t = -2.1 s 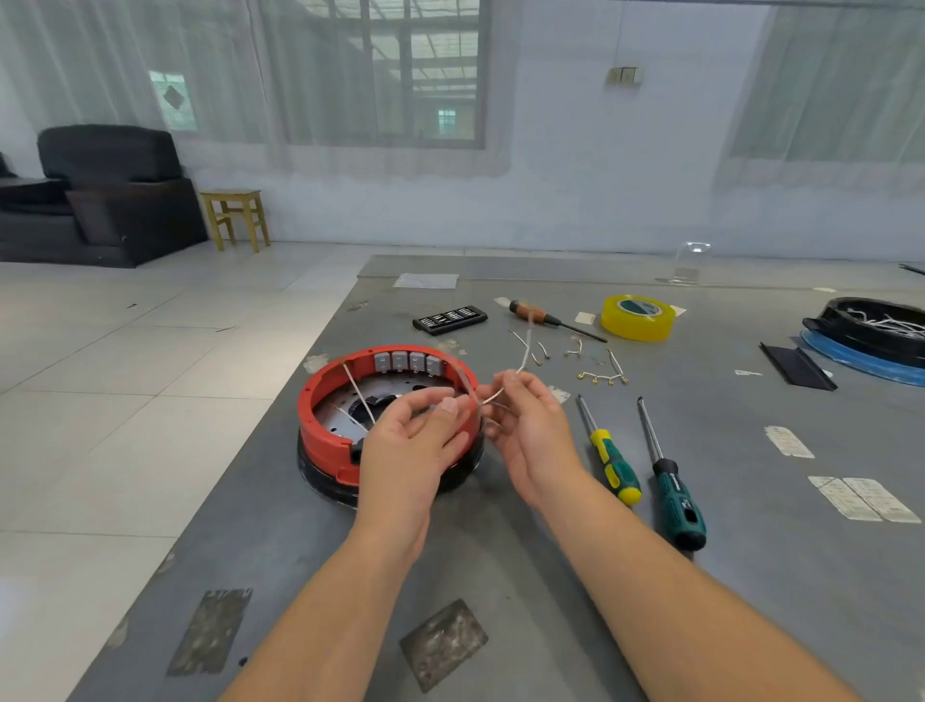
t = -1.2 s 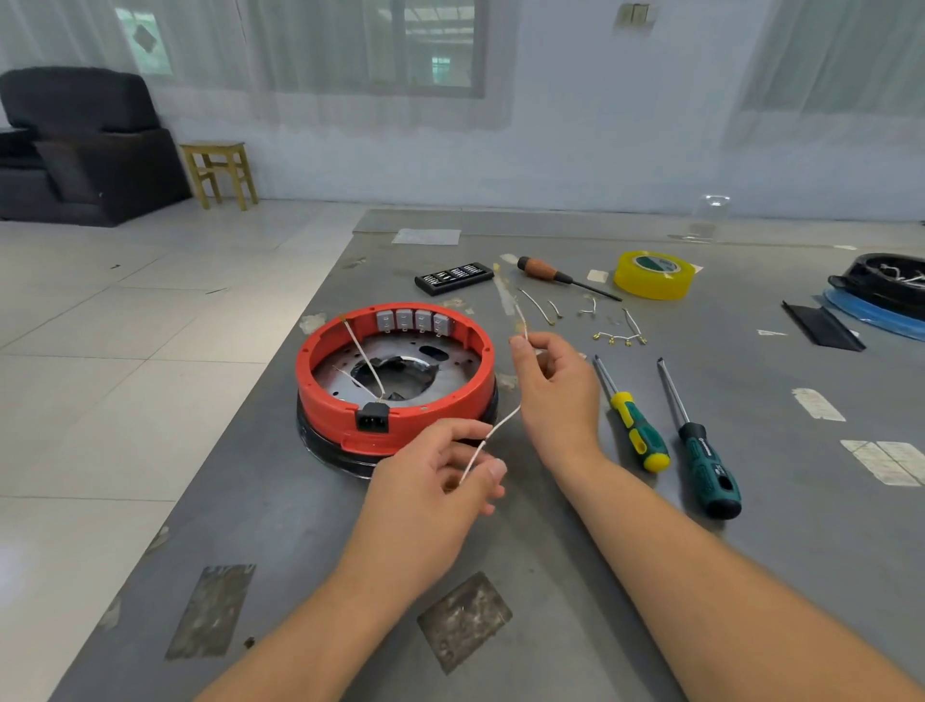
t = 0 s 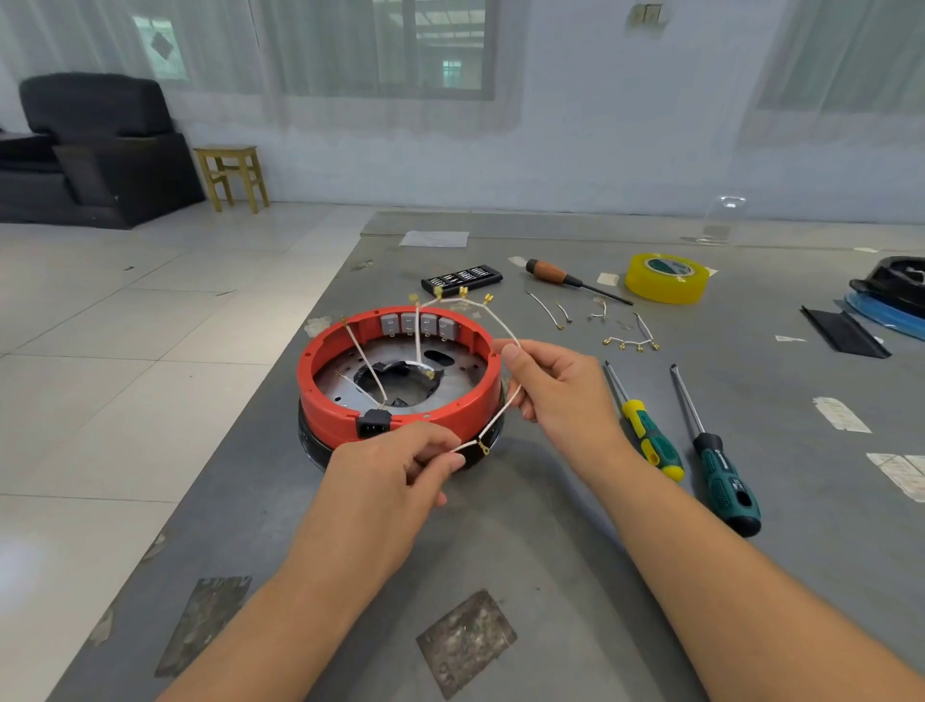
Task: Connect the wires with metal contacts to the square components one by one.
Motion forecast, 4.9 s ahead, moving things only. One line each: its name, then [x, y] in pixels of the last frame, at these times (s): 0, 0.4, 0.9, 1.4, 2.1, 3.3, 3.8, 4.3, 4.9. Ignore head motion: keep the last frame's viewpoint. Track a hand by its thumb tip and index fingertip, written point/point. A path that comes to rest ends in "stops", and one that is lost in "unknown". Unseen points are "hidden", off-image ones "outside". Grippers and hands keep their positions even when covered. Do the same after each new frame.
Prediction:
long white wire with brass contacts: [510, 333] [514, 334] [536, 325] [519, 328] [519, 330] [469, 293] [466, 294] stops
left hand: [457, 454]/[465, 448] [444, 462]/[465, 463] [423, 442]/[433, 406] [409, 424]/[418, 413] [403, 418]/[405, 404] [396, 415]/[403, 419] [396, 418]/[403, 423] [416, 419]/[411, 405] [423, 417]/[418, 411]
right hand: [507, 345]/[492, 344] [509, 342]/[494, 349] [527, 332]/[518, 335] [515, 339]/[501, 341] [518, 329]/[501, 336] [445, 313]/[439, 320] [443, 312]/[435, 322] [450, 302]/[443, 309] [450, 300]/[446, 308]

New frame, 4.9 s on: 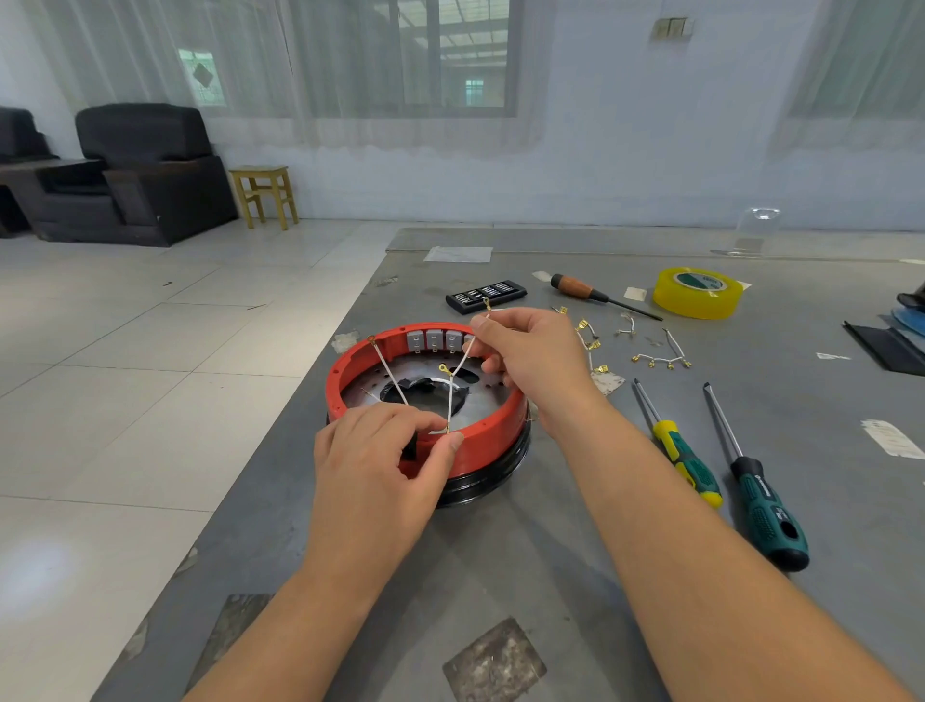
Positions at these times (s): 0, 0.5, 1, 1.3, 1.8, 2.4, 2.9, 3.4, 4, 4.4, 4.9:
round red and black appliance housing: [428, 408] [428, 408] [428, 408] [428, 408] [428, 408] [428, 408] [428, 408] [427, 392] [436, 375] [434, 366] [436, 367]
long white wire with brass contacts: [487, 311] [488, 260] [498, 309] [498, 322] [463, 345] [475, 339] [502, 350] [505, 348] [530, 343] [534, 342] [533, 329]
left hand: [450, 437]/[445, 431] [422, 419]/[427, 413] [411, 419]/[414, 423] [416, 414]/[420, 417] [410, 411]/[416, 413] [409, 404]/[419, 407] [374, 399]/[310, 402] [384, 395]/[354, 364] [404, 424]/[329, 389] [390, 410]/[349, 370] [385, 403]/[350, 368]
right hand: [477, 317]/[473, 326] [480, 278]/[463, 276] [490, 343]/[480, 331] [495, 355]/[480, 346] [478, 361]/[451, 361] [431, 397]/[428, 399] [447, 387]/[440, 392] [442, 396]/[437, 397] [437, 396]/[433, 397] [423, 396]/[418, 390] [422, 363]/[419, 367]

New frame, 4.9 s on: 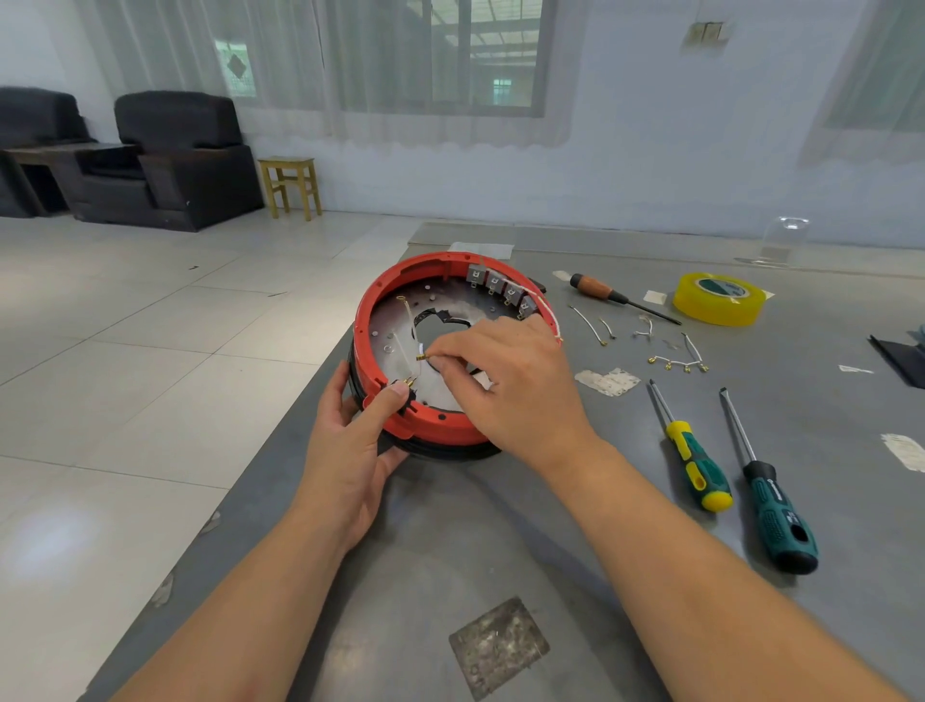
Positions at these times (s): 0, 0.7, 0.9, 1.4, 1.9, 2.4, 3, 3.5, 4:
round red and black appliance housing: [455, 355] [457, 368] [456, 367] [459, 367] [470, 362] [478, 365] stops
long white wire with brass contacts: [554, 320] [649, 276] [564, 322] [489, 354] [573, 367] [559, 366] [545, 372] stops
left hand: [404, 386]/[372, 350] [401, 386]/[370, 361] [402, 386]/[370, 361] [402, 387]/[372, 360] [402, 386]/[384, 354] [402, 389]/[388, 358] stops
right hand: [443, 347]/[440, 351] [535, 277]/[528, 280] [483, 334]/[478, 339] [459, 349]/[455, 353] [445, 368]/[438, 374] [440, 379]/[431, 385] [434, 382]/[427, 387] [426, 380]/[419, 386] [424, 381]/[421, 386]

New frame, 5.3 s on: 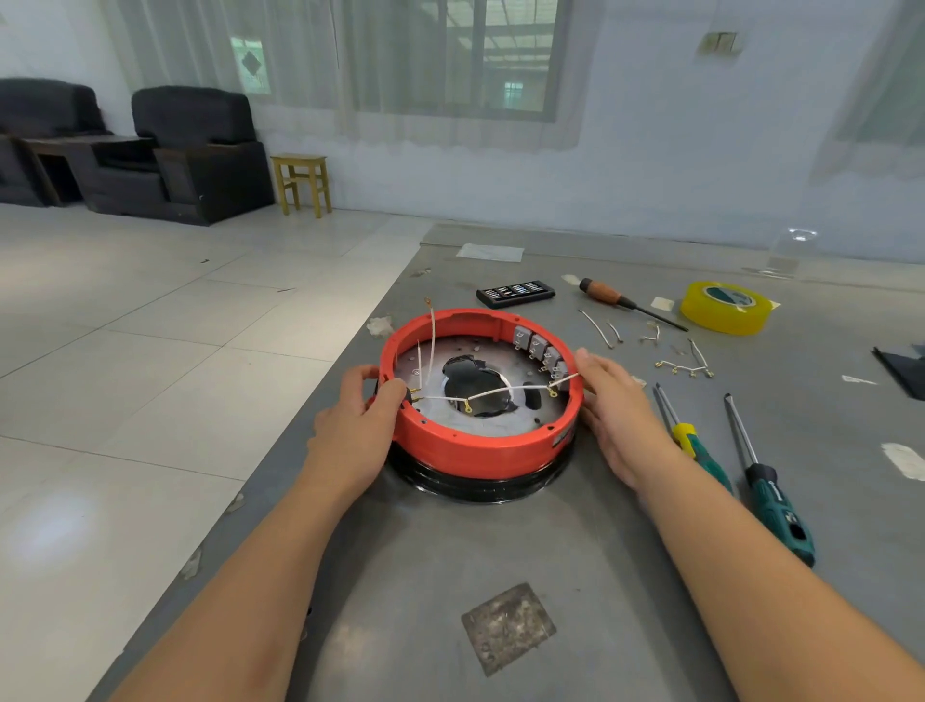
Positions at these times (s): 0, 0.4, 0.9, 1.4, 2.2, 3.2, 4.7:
round red and black appliance housing: [481, 401] [470, 415] [470, 417] [482, 405] [490, 415] [509, 320] [481, 320]
long white wire with brass contacts: [548, 386] [548, 386] [548, 386] [548, 386] [548, 386] [548, 386] [466, 411]
left hand: [396, 379]/[391, 368] [360, 355]/[356, 382] [419, 388]/[371, 365] [423, 401]/[427, 378] [421, 399]/[388, 366] [464, 404]/[408, 342] [446, 403]/[412, 369]
right hand: [567, 352]/[563, 361] [581, 355]/[548, 381] [597, 355]/[572, 402] [593, 399]/[572, 412] [591, 364]/[580, 394] [577, 377]/[583, 340] [508, 427]/[518, 427]

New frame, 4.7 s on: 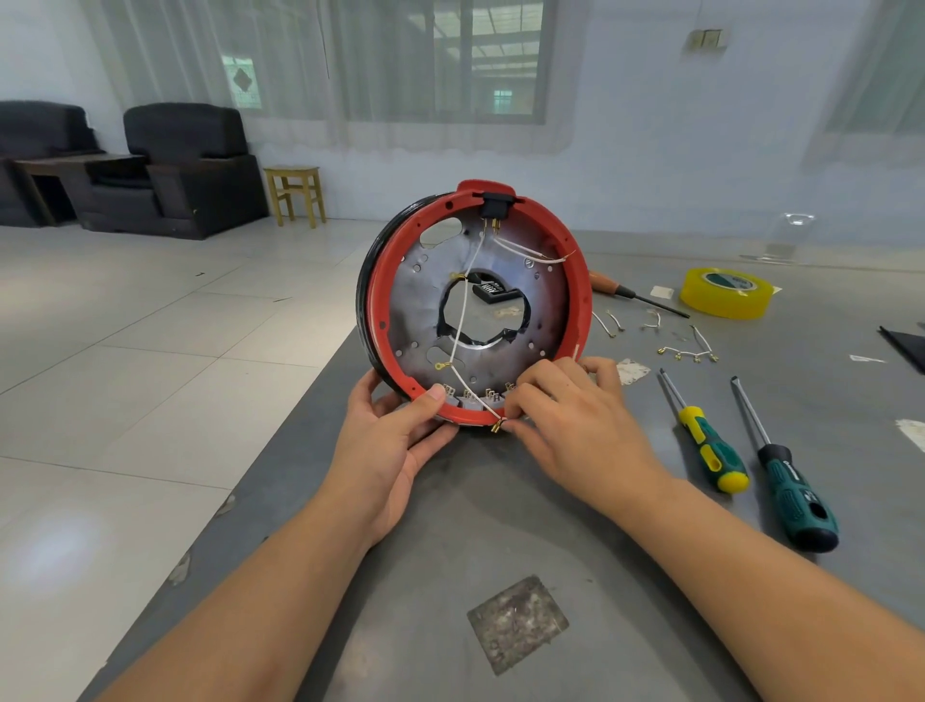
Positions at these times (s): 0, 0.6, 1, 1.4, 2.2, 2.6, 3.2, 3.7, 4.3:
round red and black appliance housing: [477, 305] [480, 308] [489, 311] stops
long white wire with brass contacts: [462, 384] [447, 380] [427, 352] [414, 317] [418, 351] [416, 365] stops
left hand: [444, 392]/[408, 359] [448, 391]/[415, 359] [454, 392]/[416, 355] [457, 396]/[421, 353] [457, 408]/[423, 366] stops
right hand: [510, 414]/[520, 414] [491, 420]/[490, 423] [483, 379]/[484, 386] [470, 331]/[465, 334] [467, 364]/[464, 365] [461, 378]/[461, 384] [460, 378]/[461, 388] stops

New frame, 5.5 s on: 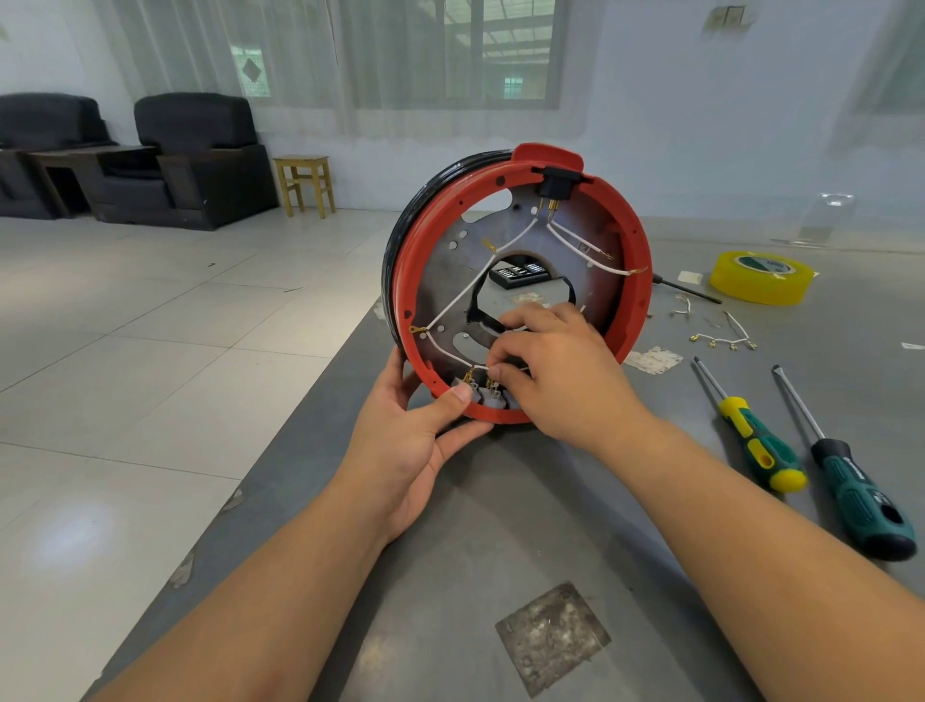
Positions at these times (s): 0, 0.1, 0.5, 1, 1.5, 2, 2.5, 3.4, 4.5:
long white wire with brass contacts: [438, 347] [438, 347] [438, 346] [436, 347] [437, 349] [436, 347] [429, 340] [428, 320] [426, 316]
left hand: [472, 392]/[453, 344] [473, 393]/[455, 343] [473, 394]/[452, 344] [473, 393]/[453, 346] [474, 394]/[453, 346] [470, 393]/[452, 347] [457, 382]/[430, 349] [451, 367]/[445, 352] [463, 379]/[445, 350]
right hand: [495, 364]/[492, 366] [496, 363]/[493, 366] [499, 360]/[494, 361] [498, 360]/[493, 362] [497, 363]/[493, 365] [493, 369]/[491, 370] [514, 357]/[512, 366] [484, 368]/[484, 372] [487, 354]/[483, 359]

